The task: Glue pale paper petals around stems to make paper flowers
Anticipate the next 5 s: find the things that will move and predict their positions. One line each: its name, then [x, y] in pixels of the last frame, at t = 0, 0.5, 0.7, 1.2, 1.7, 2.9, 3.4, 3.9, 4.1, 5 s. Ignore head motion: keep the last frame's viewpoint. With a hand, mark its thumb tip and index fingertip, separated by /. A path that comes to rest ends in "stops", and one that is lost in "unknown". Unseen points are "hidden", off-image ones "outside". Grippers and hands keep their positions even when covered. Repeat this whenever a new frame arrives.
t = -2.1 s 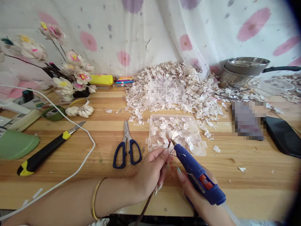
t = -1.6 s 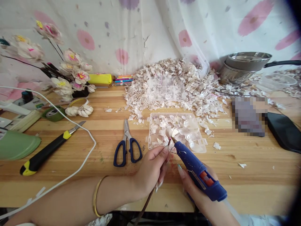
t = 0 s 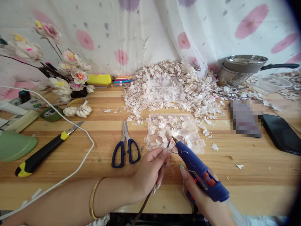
blue hot glue gun: [201, 172] [201, 173] [201, 172] [201, 172] [200, 171] [180, 137] [127, 130] [91, 126] stops
paper flower on brown stem: [168, 146] [168, 146] [168, 146] [168, 146] [169, 145] [147, 122] [151, 139] [152, 128] [151, 123] [154, 123]
left hand: [169, 148]/[166, 164] [169, 149]/[166, 165] [169, 149]/[166, 165] [167, 148]/[166, 163] [169, 149]/[166, 165] [144, 131]/[150, 159] [143, 153]/[149, 185] [151, 130]/[152, 149] [152, 125]/[153, 142] [163, 126]/[160, 135]
right hand: [180, 166]/[189, 181] [179, 166]/[183, 177] [179, 165]/[187, 178] [181, 165]/[188, 179] [179, 165]/[188, 181] [174, 145]/[175, 142] unknown

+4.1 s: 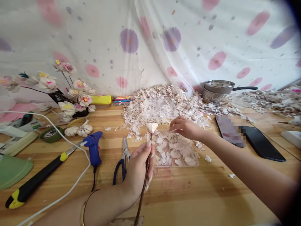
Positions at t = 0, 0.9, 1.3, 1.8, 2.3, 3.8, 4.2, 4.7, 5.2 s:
paper flower on brown stem: [151, 139] [153, 139] [154, 140] [151, 139] [153, 140] [167, 154] [167, 155] [168, 155] [166, 152]
pale paper petal: hidden [170, 147] [165, 150] [161, 147] [163, 147] [171, 140] [171, 141] [172, 141] [170, 139]
left hand: [152, 141]/[154, 156] [161, 142]/[159, 150] [163, 146]/[159, 151] [161, 144]/[157, 149] [161, 145]/[158, 150] [175, 161]/[171, 171] [174, 162]/[171, 172] [174, 163]/[171, 172] [172, 160]/[168, 171]
right hand: [175, 129]/[169, 133] [174, 150]/[174, 152] [168, 150]/[169, 152] [161, 150]/[165, 149] [162, 148]/[166, 148] [173, 139]/[175, 142] [174, 140]/[174, 142] [175, 140]/[173, 138] [176, 139]/[172, 139]

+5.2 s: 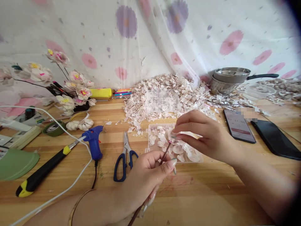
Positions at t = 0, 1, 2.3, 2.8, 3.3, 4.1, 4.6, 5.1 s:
paper flower on brown stem: [167, 149] [171, 156] [172, 159] [168, 146] [177, 168] [174, 149] [174, 151] [170, 144]
pale paper petal: [172, 135] [176, 135] [182, 138] hidden hidden hidden hidden hidden
left hand: [174, 159]/[170, 169] [182, 170]/[173, 185] [176, 168]/[178, 197] [176, 165]/[172, 173] [167, 168]/[167, 168] [170, 157]/[172, 177] [172, 161]/[172, 178] [165, 151]/[167, 170]
right hand: [179, 136]/[174, 136] [193, 148]/[175, 141] [192, 166]/[190, 169] [215, 141]/[215, 139] [196, 168]/[181, 164] [179, 148]/[183, 160] [173, 150]/[180, 162] [171, 149]/[170, 161]

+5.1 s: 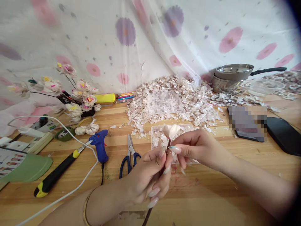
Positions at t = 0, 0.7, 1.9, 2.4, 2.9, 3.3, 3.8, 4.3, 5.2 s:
blue hot glue gun: [100, 144] [100, 144] [100, 144] [130, 153] [170, 165] [215, 179] [207, 172] stops
paper flower on brown stem: [169, 145] [173, 155] [163, 148] [147, 156] [146, 151] [161, 137] [169, 145] stops
left hand: [165, 152]/[167, 171] [168, 159]/[169, 180] [159, 157]/[165, 181] [141, 167]/[148, 198] [140, 158]/[143, 195] [160, 139]/[160, 157] [168, 146]/[166, 161] stops
right hand: [169, 150]/[170, 162] [171, 148]/[176, 174] [175, 146]/[162, 150] unknown

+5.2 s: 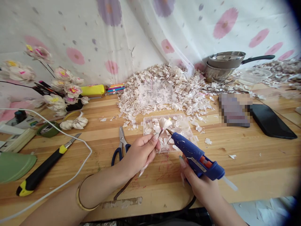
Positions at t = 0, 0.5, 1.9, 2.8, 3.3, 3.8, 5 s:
blue hot glue gun: [197, 156] [197, 156] [196, 159] [137, 154] [108, 148] [86, 144] [86, 144]
paper flower on brown stem: [160, 132] [160, 132] [160, 133] [29, 68] [92, 101] [143, 128] [182, 159]
left hand: [158, 134]/[159, 149] [158, 134]/[158, 149] [159, 134]/[159, 150] [42, 88]/[43, 106] unknown
right hand: [178, 159]/[181, 162] [180, 158]/[181, 162] [179, 160]/[177, 163] [135, 166]/[136, 164] unknown

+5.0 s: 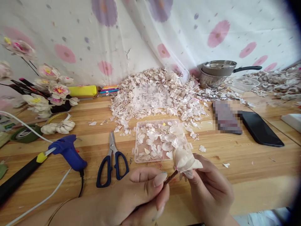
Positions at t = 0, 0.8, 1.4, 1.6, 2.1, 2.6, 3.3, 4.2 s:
paper flower on brown stem: [175, 173] [173, 171] [171, 167] [172, 167] [171, 166] [167, 160] [152, 150] hidden
left hand: [167, 174]/[159, 210] [165, 172]/[160, 206] [163, 174]/[161, 200] [163, 172]/[161, 199] [163, 172]/[160, 197] [158, 168]/[158, 189] [154, 159]/[145, 178] unknown
right hand: [182, 170]/[183, 173] [179, 170]/[180, 179] [178, 166]/[179, 183] [178, 165]/[178, 184] [180, 166]/[179, 187] [181, 167]/[179, 189] [194, 175]/[187, 177] [175, 167]/[169, 161]

